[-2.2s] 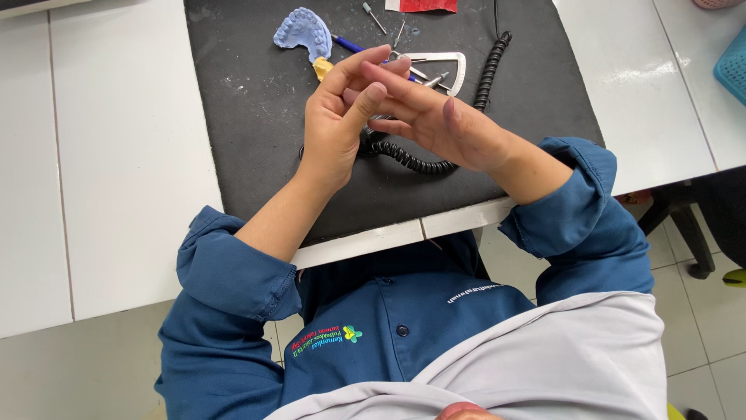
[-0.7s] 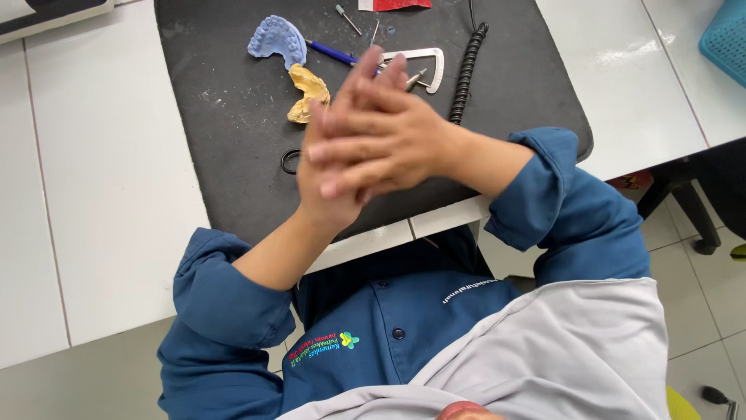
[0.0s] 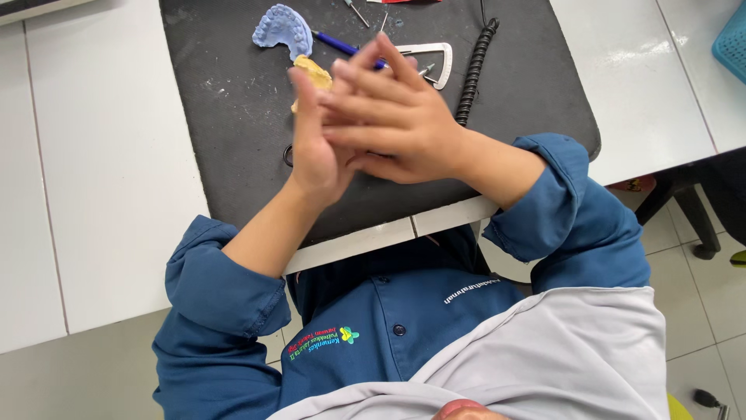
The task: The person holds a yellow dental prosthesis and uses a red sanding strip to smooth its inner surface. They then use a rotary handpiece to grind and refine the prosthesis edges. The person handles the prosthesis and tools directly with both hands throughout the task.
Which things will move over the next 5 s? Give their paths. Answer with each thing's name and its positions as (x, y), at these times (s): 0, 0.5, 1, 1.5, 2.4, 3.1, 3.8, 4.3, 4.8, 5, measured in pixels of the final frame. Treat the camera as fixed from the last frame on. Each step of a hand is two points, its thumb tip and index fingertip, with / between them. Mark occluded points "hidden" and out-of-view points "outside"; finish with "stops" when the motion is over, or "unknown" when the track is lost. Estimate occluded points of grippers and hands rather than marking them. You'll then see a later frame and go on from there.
left hand: (280, 73)/(359, 36) (330, 92)/(336, 47) (370, 107)/(350, 78) (351, 97)/(333, 91) (345, 94)/(337, 109) (346, 98)/(343, 109) (355, 104)/(355, 132) (363, 118)/(356, 156) (359, 120)/(366, 152) (349, 120)/(366, 110)
right hand: (358, 154)/(336, 130) (354, 133)/(327, 90) (380, 72)/(343, 83) (437, 41)/outside (375, 117)/(341, 109) (368, 131)/(341, 123) (381, 158)/(380, 150) (392, 136)/(374, 90) (385, 146)/(366, 128) (389, 137)/(369, 116)

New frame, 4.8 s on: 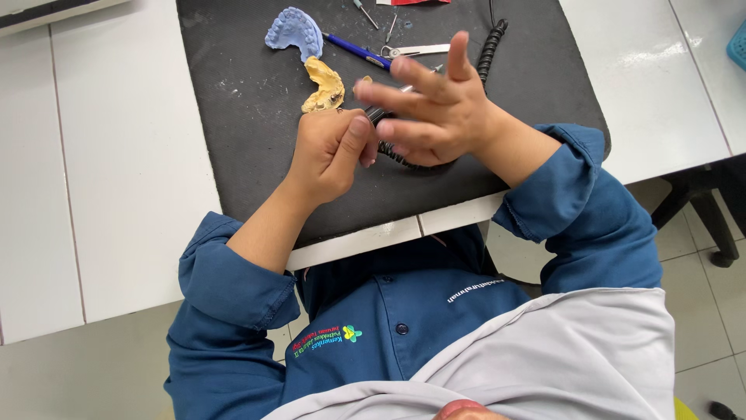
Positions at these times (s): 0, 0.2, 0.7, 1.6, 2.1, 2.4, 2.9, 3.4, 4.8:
left hand: (367, 118)/(373, 150) (357, 116)/(374, 108) (369, 118)/(379, 96) (364, 109)/(367, 70) (267, 44)/(290, 64) (352, 84)/(341, 59) (270, 87)/(224, 14) (250, 246)/(254, 218) (350, 245)/(348, 240)
right hand: (393, 144)/(374, 126) (397, 136)/(377, 114) (382, 139)/(368, 126) (382, 145)/(359, 141) (426, 41)/(412, 21) (473, 31)/(474, 4) (530, 32)/outside (571, 153)/(568, 117) (440, 270)/(427, 247)

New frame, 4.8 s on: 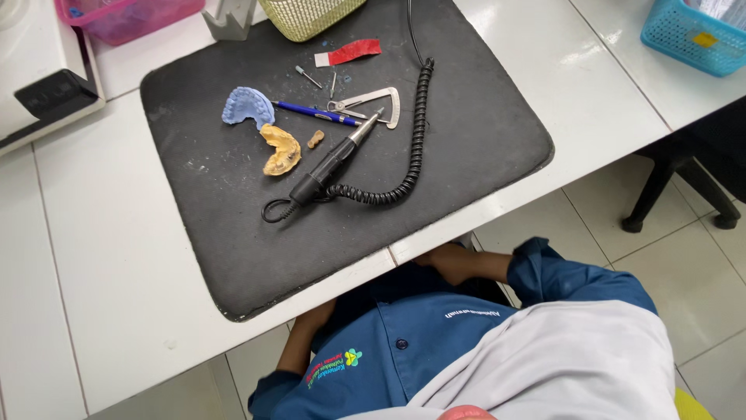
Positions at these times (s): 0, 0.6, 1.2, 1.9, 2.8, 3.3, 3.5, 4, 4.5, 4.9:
yellow dental cast: (286, 150) (286, 150) (286, 150) (277, 152) (257, 136) (296, 131) (297, 137) stops
small beige dental bridge: (316, 139) (316, 139) (316, 139) (320, 138) (321, 123) (313, 107) (312, 117) (311, 128) (310, 133) (313, 137)
left hand: (339, 275)/(338, 270) (330, 296)/(341, 288) (289, 254)/(287, 207) (269, 159)/(270, 122) (251, 133)/(234, 128) (287, 132)/(284, 109) (295, 140)/(287, 113) (303, 148)/(293, 118) (307, 144)/(295, 120) (308, 151)/(292, 128)
right hand: (430, 282)/(414, 262) (431, 270)/(408, 254) (348, 161)/(326, 146) (324, 143)/(323, 135) (327, 131)/(317, 120) (324, 119)/(325, 104) (324, 133)/(325, 121) (322, 141)/(319, 132) (322, 147)/(318, 122) (323, 148)/(325, 119)

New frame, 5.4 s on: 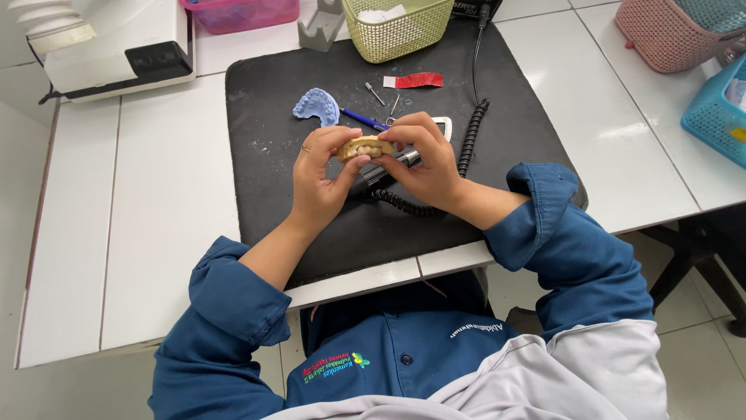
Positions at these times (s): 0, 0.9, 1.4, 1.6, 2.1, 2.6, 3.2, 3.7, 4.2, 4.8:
yellow dental cast: (365, 146) (375, 146) (365, 164) (363, 163) (364, 164) (364, 164) (366, 166) (366, 167) (368, 166) (363, 155)
left hand: (369, 158)/(356, 133) (370, 158)/(375, 144) (363, 148)/(365, 139) stops
right hand: (374, 159)/(385, 134) (376, 163)/(377, 134) (385, 137)/(367, 150) (384, 132)/(369, 151) (384, 130)/(369, 149) (386, 129)/(369, 149) (386, 130)/(371, 152) (386, 132)/(370, 151) (385, 132)/(370, 153) (382, 140)/(362, 139)

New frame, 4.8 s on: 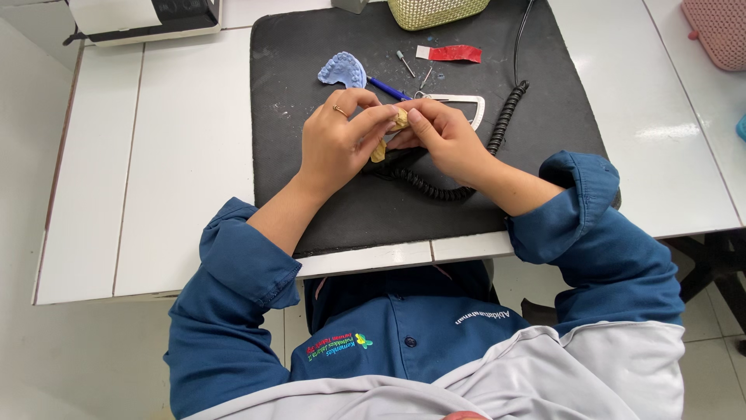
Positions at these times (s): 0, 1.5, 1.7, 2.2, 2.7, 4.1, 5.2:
small beige dental bridge: hidden hidden hidden hidden (398, 108) hidden (394, 130)
right hand: (411, 114)/(390, 112) (416, 110)/(393, 113) (417, 110)/(394, 112) (417, 109)/(392, 111) (421, 104)/(398, 106) (416, 114)/(395, 109) (406, 134)/(402, 107)

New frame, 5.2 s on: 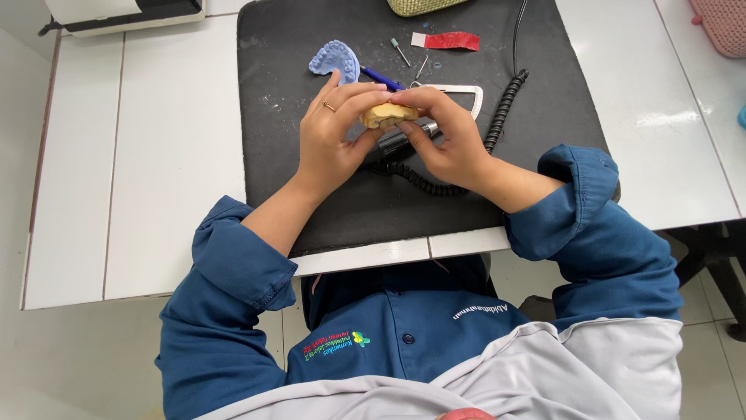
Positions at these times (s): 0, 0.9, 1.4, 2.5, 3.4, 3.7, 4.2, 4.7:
yellow dental cast: (388, 114) (398, 121) (394, 126) (393, 137) (393, 134) (394, 119) (390, 115) (383, 120)
small beige dental bridge: (389, 123) hidden hidden (391, 112) (392, 108) (394, 99) (394, 98) (393, 105)
left hand: (393, 126)/(386, 95) (402, 132)/(398, 101) (403, 140)/(401, 113) (391, 123)/(405, 111) (384, 115)/(402, 118) (380, 113)/(396, 98) (377, 111)/(394, 99) (384, 112)/(392, 107)
right hand: (402, 126)/(397, 98) (405, 127)/(406, 107) (402, 130)/(406, 115) (401, 112)/(401, 104) (401, 113)/(404, 102) (404, 115)/(406, 86) (406, 110)/(406, 86) (400, 116)/(400, 97)

